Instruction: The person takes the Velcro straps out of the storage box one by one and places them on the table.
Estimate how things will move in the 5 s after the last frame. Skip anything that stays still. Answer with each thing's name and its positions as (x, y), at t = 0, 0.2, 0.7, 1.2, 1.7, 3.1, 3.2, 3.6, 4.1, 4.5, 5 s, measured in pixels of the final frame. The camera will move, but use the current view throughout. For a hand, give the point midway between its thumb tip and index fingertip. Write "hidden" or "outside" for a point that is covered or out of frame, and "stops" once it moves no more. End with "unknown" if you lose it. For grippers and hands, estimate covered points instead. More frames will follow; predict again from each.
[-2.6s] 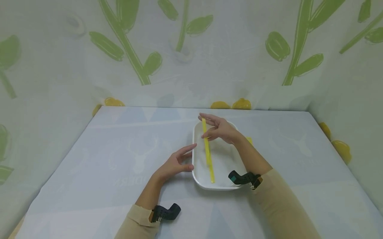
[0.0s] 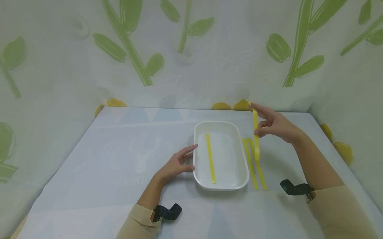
yellow Velcro strap: (256, 131) (261, 136) (271, 149) (272, 160) (269, 163) (264, 163) stops
right hand: (252, 118) (256, 122) (266, 136) (268, 149) (264, 152) (260, 156) (261, 155) (262, 152) (256, 143) (248, 134) (232, 127)

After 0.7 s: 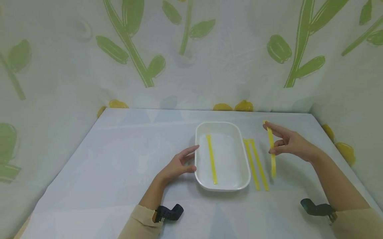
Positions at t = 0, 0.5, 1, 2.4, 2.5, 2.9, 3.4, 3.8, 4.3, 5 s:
yellow Velcro strap: (272, 149) (273, 161) (271, 164) (265, 163) stops
right hand: (268, 137) (269, 149) (266, 153) (262, 157) (263, 155) (264, 152) (257, 144) (250, 135) (233, 127) (211, 132)

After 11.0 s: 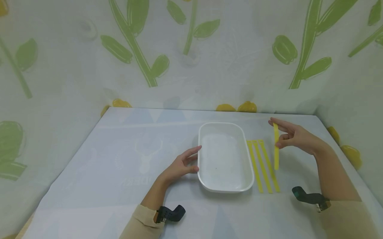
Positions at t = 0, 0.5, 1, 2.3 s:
yellow Velcro strap: (276, 145) (285, 159) (282, 164) (278, 165)
right hand: (272, 132) (281, 145) (276, 154) (273, 159)

